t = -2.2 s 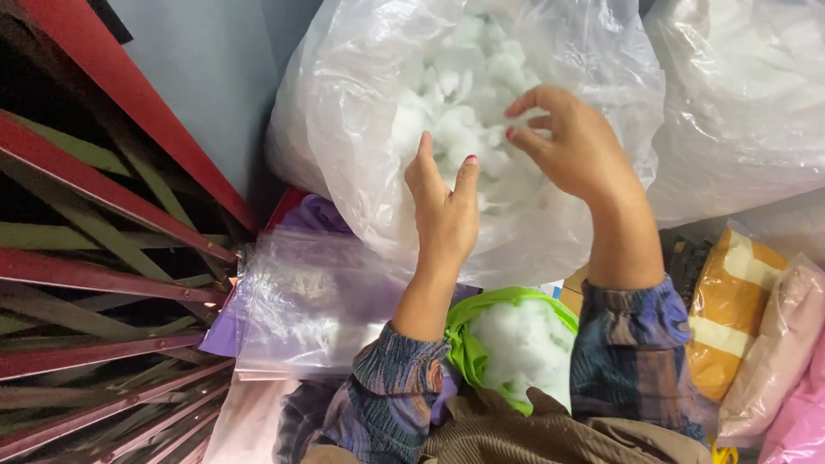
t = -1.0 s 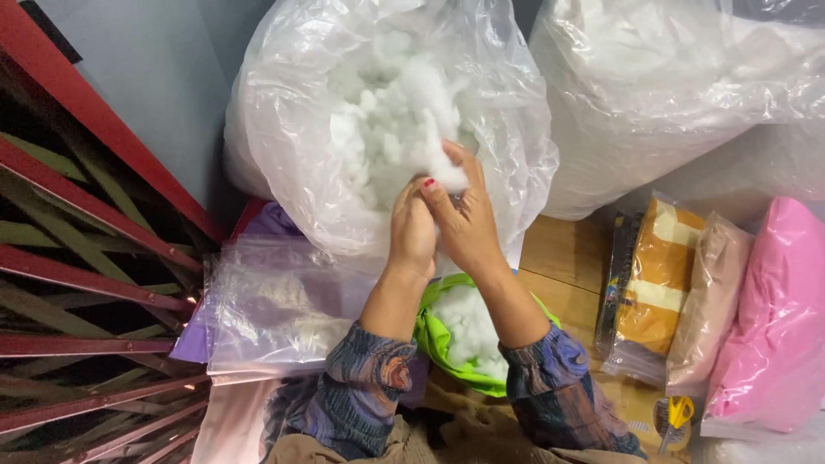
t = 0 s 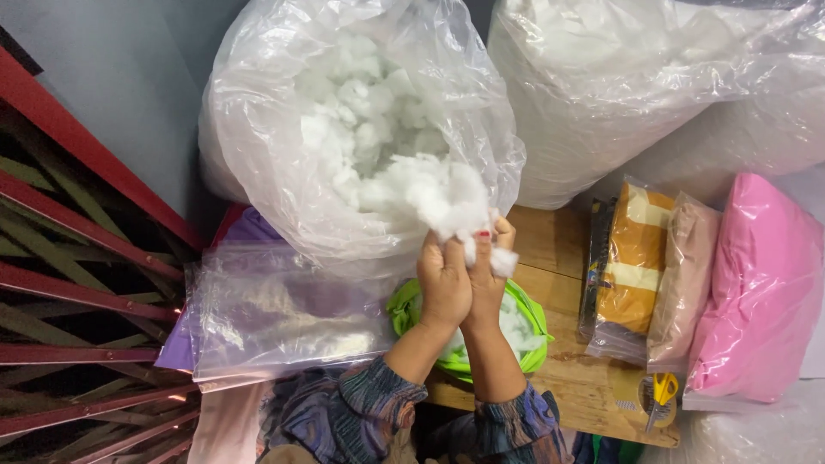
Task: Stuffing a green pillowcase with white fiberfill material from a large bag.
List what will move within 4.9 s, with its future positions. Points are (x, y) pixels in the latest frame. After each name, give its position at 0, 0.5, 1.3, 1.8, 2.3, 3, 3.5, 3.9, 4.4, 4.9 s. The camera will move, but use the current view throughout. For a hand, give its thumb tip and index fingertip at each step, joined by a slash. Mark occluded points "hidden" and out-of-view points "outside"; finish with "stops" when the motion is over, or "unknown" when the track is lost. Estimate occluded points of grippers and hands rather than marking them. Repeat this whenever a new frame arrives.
clump of white fiberfill: (458, 217) (511, 272) (459, 113) (535, 146) (545, 280) (524, 300) (515, 312) (512, 314) (515, 317) (516, 319)
left hand: (469, 233)/(451, 231) (529, 297)/(508, 315) (391, 165)/(375, 138) (405, 187)/(392, 163) (382, 190)/(392, 156) (501, 308)/(517, 273) (493, 312)/(494, 293) (474, 317)/(486, 280) (492, 328)/(499, 299) (493, 327)/(499, 303)
right hand: (484, 224)/(484, 214) (531, 290)/(521, 270) (448, 116)/(467, 108) (549, 135)/(551, 132) (557, 272)/(544, 270) (533, 296)/(531, 290) (516, 314)/(529, 300) (518, 322)/(529, 296) (510, 324)/(522, 298) (511, 324)/(524, 294)

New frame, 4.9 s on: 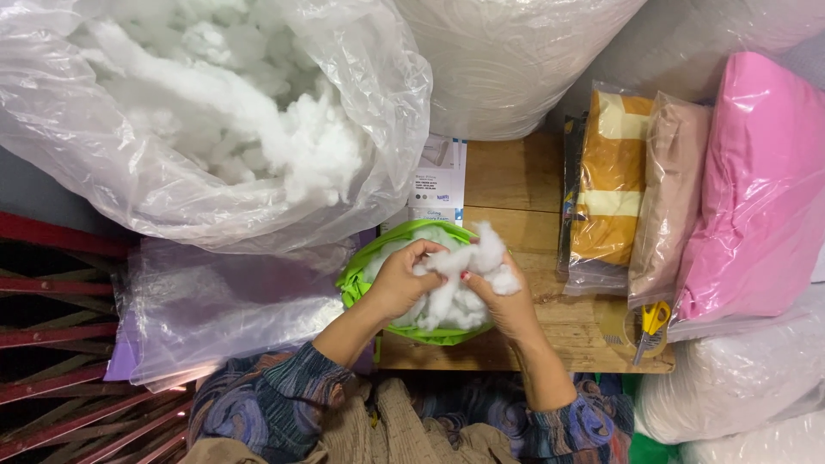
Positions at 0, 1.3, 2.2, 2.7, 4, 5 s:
clump of white fiberfill: (467, 271) (494, 263) (466, 267) (475, 267) (458, 262) (504, 261)
left hand: (443, 283)/(449, 255) (434, 272)/(447, 238) (446, 308)/(452, 284) (440, 293)/(437, 294) (427, 242)/(421, 238) (425, 269)/(453, 266)
right hand: (459, 278)/(475, 240) (494, 274)/(509, 245) (467, 285)/(468, 259) (478, 281)/(483, 253) (494, 234)/(514, 207) (516, 239)/(515, 215)

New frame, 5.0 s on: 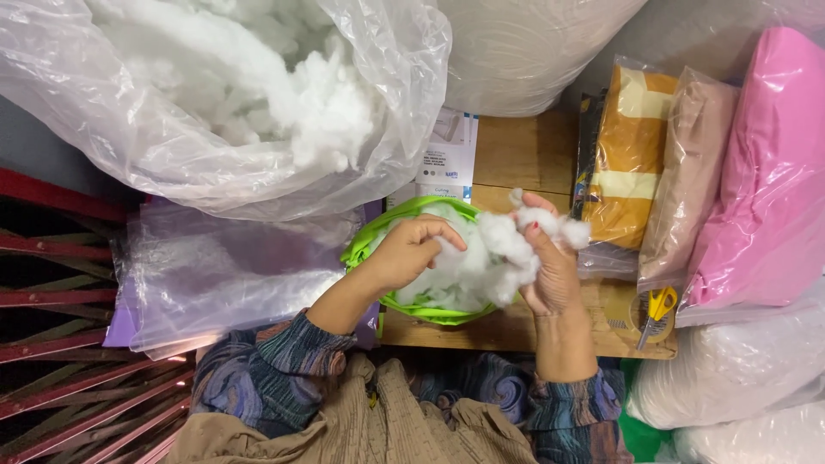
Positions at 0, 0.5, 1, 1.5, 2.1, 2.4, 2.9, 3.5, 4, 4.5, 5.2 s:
clump of white fiberfill: (516, 242) (508, 230) (571, 223) (455, 249) (455, 246) (451, 254) (460, 253) hidden hidden hidden hidden
left hand: (433, 249)/(462, 246) (463, 270)/(465, 261) (421, 224)/(427, 226) (420, 233)/(415, 236) (424, 255)/(426, 247) (400, 248)/(404, 242) (419, 251)/(431, 239) (400, 255)/(405, 252) (434, 234)/(431, 242) (400, 219)/(404, 216) (395, 279)/(401, 278)
right hand: (530, 220)/(528, 195) (518, 212)/(532, 193) (609, 201)/(613, 188) (489, 261)/(485, 229) (463, 284)/(463, 273) (476, 285)/(476, 277) (507, 260)/(509, 229) (433, 286)/(441, 244) (460, 256)/(458, 233) (460, 230)/(472, 205) (408, 224)/(405, 219)

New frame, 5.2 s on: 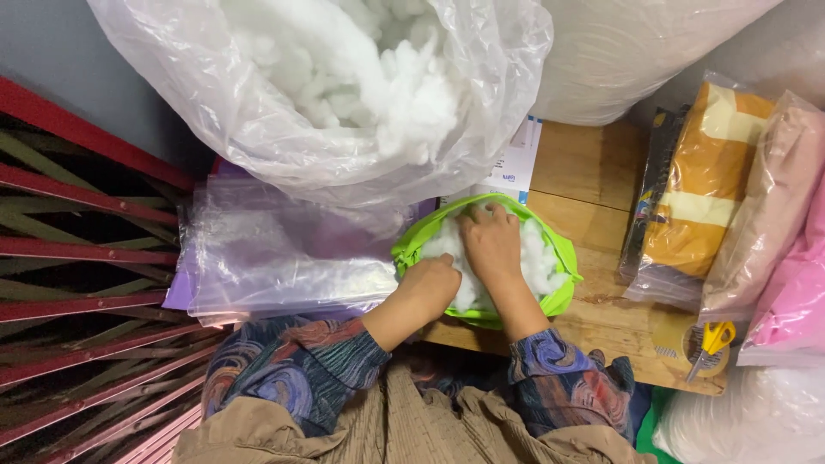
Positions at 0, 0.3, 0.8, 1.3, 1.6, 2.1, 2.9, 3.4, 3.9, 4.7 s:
left hand: (442, 282)/(447, 281) (452, 257)/(457, 261) (476, 280)/(479, 257) (454, 272)/(466, 237) (471, 250)/(490, 233) (502, 258)/(495, 246) (476, 272)/(483, 255) (437, 252)/(447, 246) (483, 272)/(485, 243) (501, 277)/(485, 246)
right hand: (463, 228)/(460, 222) (479, 226)/(477, 209) (512, 284)/(505, 261) (522, 293)/(517, 258) (535, 287)/(533, 268) (509, 262)/(510, 237) (536, 260)/(551, 255) (480, 301)/(480, 297) (557, 298)/(542, 277) (549, 292)/(533, 254)

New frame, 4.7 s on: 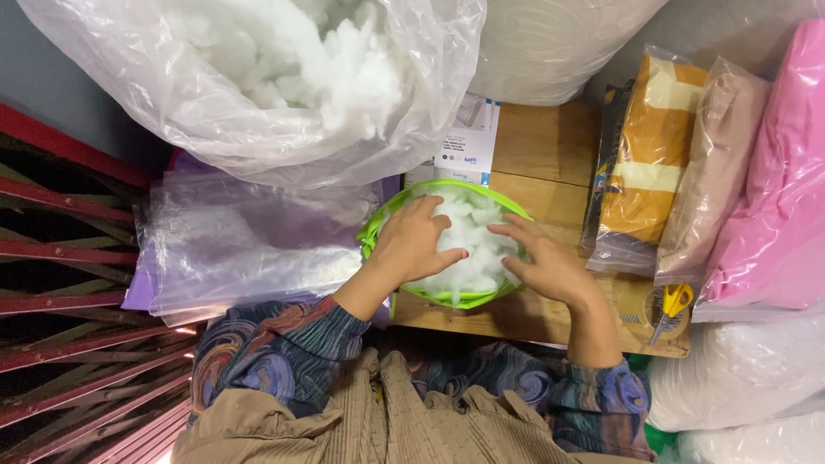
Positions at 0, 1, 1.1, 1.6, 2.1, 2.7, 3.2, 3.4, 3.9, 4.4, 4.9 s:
left hand: (463, 252)/(447, 225) (419, 247)/(431, 211) (415, 244)/(423, 214) (386, 209)/(386, 184) (382, 215)/(384, 208) (388, 251)/(393, 249) (379, 259)/(388, 262) (388, 257)/(391, 254) (383, 249)/(390, 250) (405, 272)/(401, 253) (367, 224)/(368, 200)
right hand: (509, 263)/(493, 229) (447, 279)/(441, 226) (448, 273)/(446, 223) (424, 250)/(429, 196) (416, 247)/(403, 207) (422, 257)/(413, 234) (407, 250)/(407, 237) (417, 245)/(406, 222) (435, 253)/(436, 247) (438, 284)/(437, 271) (435, 263)/(431, 250)

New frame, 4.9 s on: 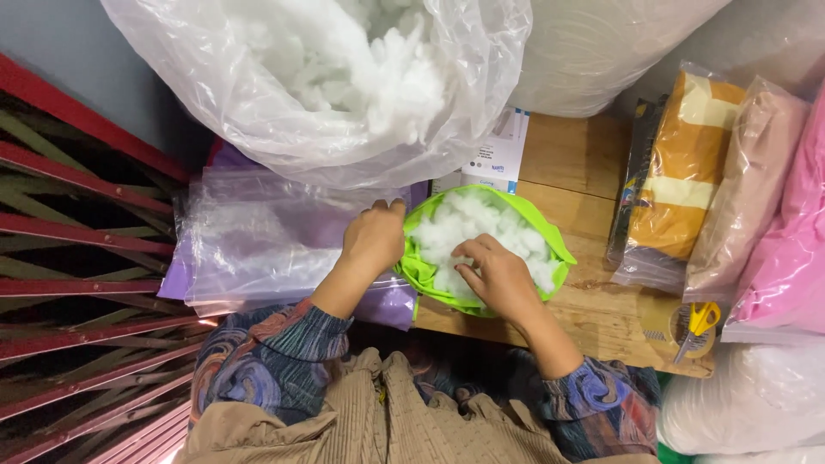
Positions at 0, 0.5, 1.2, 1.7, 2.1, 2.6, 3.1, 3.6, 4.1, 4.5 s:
green pillowcase: (485, 250) (486, 247) (476, 246) (471, 250) (469, 250) (473, 250) (469, 242) stops
left hand: (393, 228)/(394, 204) (404, 238)/(409, 224) (430, 251)/(426, 249) (465, 246)/(459, 226) (456, 246)/(456, 227) (479, 273)/(487, 226) (501, 263)/(495, 239) (421, 115)/(407, 82) (268, 38)/(280, 22) (240, 24)/(265, 23)
right hand: (461, 271)/(457, 258) (433, 264)/(422, 261) (458, 234)/(450, 219) (521, 238)/(515, 222) (507, 270)/(502, 239) (521, 285)/(514, 245) (516, 274)/(513, 251) (450, 172)/(471, 119) outside (274, 24)/(297, 37)

